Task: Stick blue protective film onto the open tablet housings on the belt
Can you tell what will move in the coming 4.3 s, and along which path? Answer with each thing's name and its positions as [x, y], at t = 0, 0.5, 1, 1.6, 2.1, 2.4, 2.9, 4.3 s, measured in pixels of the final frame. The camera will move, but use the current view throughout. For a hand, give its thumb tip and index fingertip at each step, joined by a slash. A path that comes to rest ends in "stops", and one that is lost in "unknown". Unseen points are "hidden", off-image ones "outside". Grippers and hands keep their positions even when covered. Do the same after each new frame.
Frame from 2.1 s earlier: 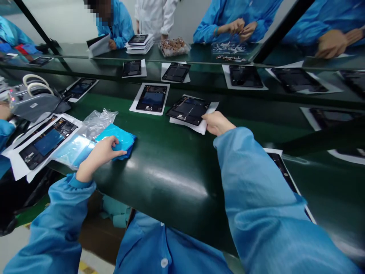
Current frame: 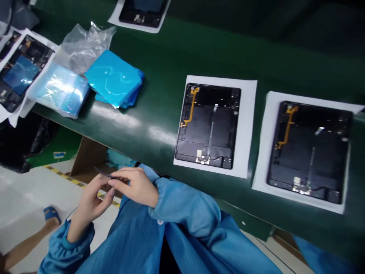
blue protective film: [109, 177] [144, 168] [216, 120] [216, 123] [216, 123] [217, 123] [216, 123] [214, 124]
left hand: [112, 188]/[114, 185] [126, 164]/[135, 167] [183, 131]/[183, 131] [184, 142]/[182, 135] stops
right hand: [107, 182]/[105, 181] [157, 178]/[146, 172] [231, 113]/[236, 123] [233, 119]/[235, 130] [232, 119]/[234, 129] [232, 119]/[234, 129] [231, 125]/[235, 128] [228, 124]/[231, 129]

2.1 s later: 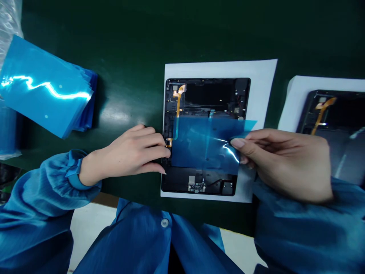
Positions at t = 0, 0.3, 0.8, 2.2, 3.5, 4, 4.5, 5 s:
blue protective film: [209, 142] [209, 143] [209, 142] [206, 143] [196, 142] [200, 141] stops
left hand: [168, 171]/[166, 157] [168, 171]/[166, 156] [168, 171]/[166, 156] [167, 171]/[166, 156] [167, 165]/[171, 102] [168, 164]/[172, 102] [166, 164]/[172, 102] [163, 162]/[173, 100]
right hand: [231, 140]/[233, 143] [231, 139]/[233, 143] [229, 141]/[235, 142] [225, 140]/[229, 141] [179, 152]/[176, 126] [180, 175]/[181, 150] [180, 171]/[178, 149] [219, 151]/[211, 136]

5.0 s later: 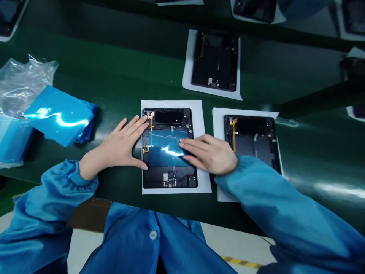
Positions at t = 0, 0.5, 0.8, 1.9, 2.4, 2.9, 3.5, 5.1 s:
open black tablet housing on white sheet: [169, 148] [169, 148] [169, 148] [97, 24] [64, 33] stops
open black tablet housing on white sheet: [215, 60] [215, 60] [215, 60] [215, 60] [170, 48] [183, 66] [171, 172] [173, 153]
blue protective film: [169, 148] [169, 148] [169, 148] [98, 23] [64, 34] stops
blue protective film: [59, 115] [59, 115] [59, 115] [59, 115] [59, 115] [60, 115] [60, 116] [42, 226]
left hand: [146, 167]/[149, 121] [147, 160]/[148, 122] [160, 105]/[158, 98] [133, 121]/[137, 116] [123, 121]/[124, 112] [86, 125]/[71, 122] [70, 120]/[64, 126] [45, 227]/[37, 236]
right hand: [184, 155]/[178, 145] [186, 164]/[179, 155] [201, 138]/[198, 129] [138, 38]/[146, 47] [190, 64]/[198, 62] [197, 81]/[197, 87] [193, 177]/[196, 170] unknown

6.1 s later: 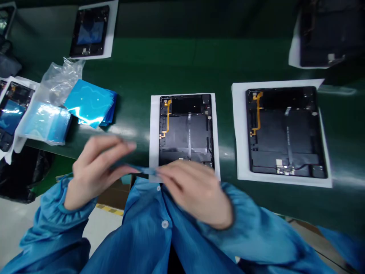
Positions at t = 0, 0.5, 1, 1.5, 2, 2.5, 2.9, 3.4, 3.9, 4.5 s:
blue protective film: [137, 166] [191, 131] [193, 134] [193, 134] [192, 136] [190, 135] [189, 134] [193, 136] [182, 137] [186, 133]

